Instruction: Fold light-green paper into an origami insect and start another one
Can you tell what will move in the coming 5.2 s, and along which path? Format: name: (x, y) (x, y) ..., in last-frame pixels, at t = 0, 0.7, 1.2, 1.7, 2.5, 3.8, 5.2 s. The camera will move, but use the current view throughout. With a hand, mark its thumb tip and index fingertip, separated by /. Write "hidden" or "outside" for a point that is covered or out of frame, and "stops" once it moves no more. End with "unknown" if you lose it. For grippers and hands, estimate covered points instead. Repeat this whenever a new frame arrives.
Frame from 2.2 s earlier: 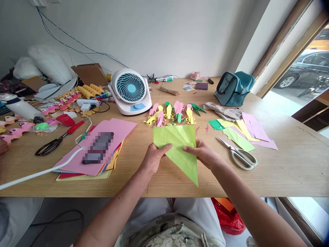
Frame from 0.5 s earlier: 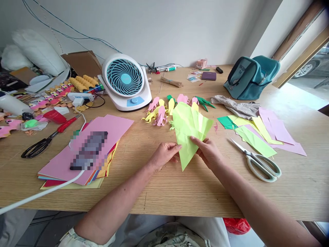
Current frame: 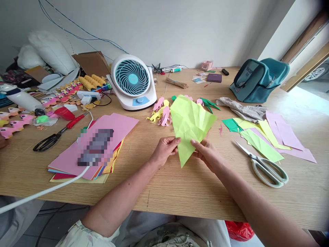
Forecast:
light-green paper sheet: (190, 125) (187, 148) (186, 131) (179, 132) (188, 139) (188, 140) (191, 144)
left hand: (183, 139)/(179, 148) (187, 146)/(180, 145) (176, 135)/(169, 141) (165, 128)/(159, 133) (170, 130)/(165, 138) (176, 135)/(169, 144) (202, 143)/(209, 131)
right hand: (190, 140)/(186, 140) (183, 154)/(186, 154) (184, 157)/(188, 161) (186, 163)/(191, 164) (195, 146)/(189, 141) (198, 139)/(198, 140) (200, 138)/(199, 142)

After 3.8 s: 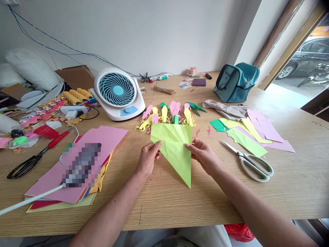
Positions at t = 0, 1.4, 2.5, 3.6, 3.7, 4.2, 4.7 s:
light-green paper sheet: (176, 146) (180, 151) (183, 150) (186, 155) (186, 155) (189, 157) (188, 137)
left hand: (164, 143)/(158, 152) (189, 148)/(195, 136) (187, 152)/(184, 132) (184, 150)/(187, 139) (185, 150)/(186, 141) (187, 152)/(184, 136) (173, 137)/(171, 129)
right hand: (185, 145)/(186, 146) (187, 144)/(187, 147) (185, 147)/(184, 145) (188, 143)/(190, 145) (188, 143)/(190, 141) (191, 143)/(190, 143) (204, 134)/(203, 134)

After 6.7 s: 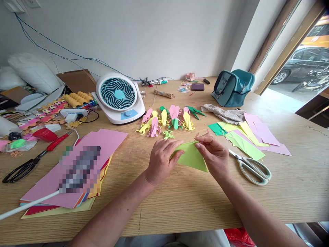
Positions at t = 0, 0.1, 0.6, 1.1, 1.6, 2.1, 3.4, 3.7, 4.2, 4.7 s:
light-green paper sheet: (189, 155) (189, 153) (188, 149) (187, 148) (187, 150) (187, 150) (188, 150) (187, 143) (187, 143) (186, 139)
left hand: (183, 151)/(184, 142) (183, 150)/(184, 143) (179, 149)/(182, 143) (179, 149)/(182, 146) (180, 150)/(182, 148) (179, 150)/(181, 148) (179, 148)/(178, 146) (170, 138)/(167, 127) (172, 143)/(170, 128) (167, 138)/(166, 132)
right hand: (196, 144)/(196, 141) (195, 145)/(195, 141) (194, 145)/(195, 140) (194, 144)/(194, 144) (193, 144)/(194, 143) (193, 144)/(194, 145) (198, 142)/(197, 143) (205, 141)/(204, 140) (207, 139)/(207, 137) (207, 140)/(209, 138)

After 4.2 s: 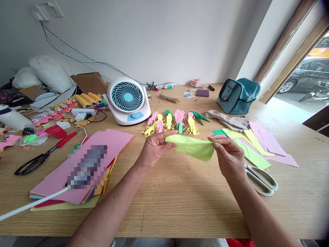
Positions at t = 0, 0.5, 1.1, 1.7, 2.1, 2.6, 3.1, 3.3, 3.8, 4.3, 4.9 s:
light-green paper sheet: (193, 147) (193, 143) (194, 144) (197, 146) (195, 145) (195, 145) (196, 149) (191, 158) (190, 159) (190, 171) (189, 170)
left hand: (179, 146)/(178, 132) (174, 141)/(174, 135) (172, 139)/(173, 138) (173, 140)/(173, 137) (172, 138)/(171, 137) (170, 139)/(170, 137) (172, 141)/(169, 142) (171, 140)/(166, 142) (165, 174)/(169, 179) (171, 192)/(175, 199) (185, 214)/(192, 188)
right hand: (213, 144)/(214, 142) (213, 145)/(215, 143) (213, 146)/(215, 144) (215, 143)/(217, 143) (214, 144)/(216, 143) (214, 145)/(217, 143) (214, 143)/(214, 143) (210, 148)/(210, 151) (213, 169)/(206, 169) (212, 185)/(205, 185) (214, 188)/(200, 183)

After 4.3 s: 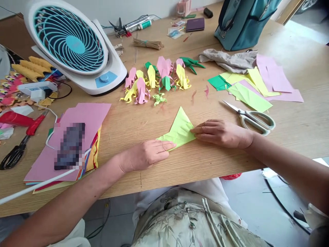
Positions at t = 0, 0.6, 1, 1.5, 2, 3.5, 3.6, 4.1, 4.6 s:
left hand: (162, 154)/(168, 159) (178, 168)/(183, 146) (181, 174)/(181, 145) (182, 174)/(182, 144) (184, 178)/(178, 145) (170, 180)/(166, 149) (170, 181)/(166, 149) (163, 155)/(165, 148) (152, 135)/(156, 134)
right hand: (204, 139)/(197, 141) (206, 142)/(191, 140) (193, 161)/(184, 142) (195, 159)/(192, 136) (196, 157)/(192, 135) (195, 159)/(192, 139) (196, 157)/(194, 138) (194, 142)/(191, 143) (186, 132)/(185, 135)

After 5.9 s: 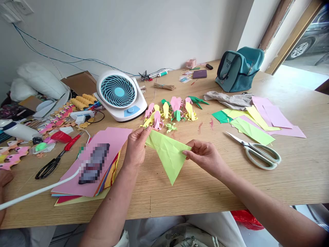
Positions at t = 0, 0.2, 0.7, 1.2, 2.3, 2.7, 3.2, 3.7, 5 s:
light-green paper sheet: (170, 154) (171, 153) (169, 155) (169, 151) (176, 148) (179, 144) (178, 141) (178, 147) (178, 149)
white-handled scissors: (256, 151) (256, 151) (256, 151) (256, 151) (256, 151) (256, 151) (256, 151) (253, 150) (212, 200)
left hand: (151, 127)/(155, 134) (156, 133)/(157, 131) (147, 135)/(154, 133) (146, 135)/(152, 132) (166, 142)/(163, 136) (171, 143)/(170, 137) (178, 141)/(177, 137) (176, 142)/(177, 141) (176, 146)/(179, 144)
right hand: (183, 152)/(184, 155) (184, 149)/(185, 153) (182, 150)/(185, 153) (186, 151)/(187, 154) (190, 146)/(190, 151) (195, 143)/(195, 148) (229, 144)/(224, 138) (255, 152)/(260, 150) (216, 200)/(194, 203)

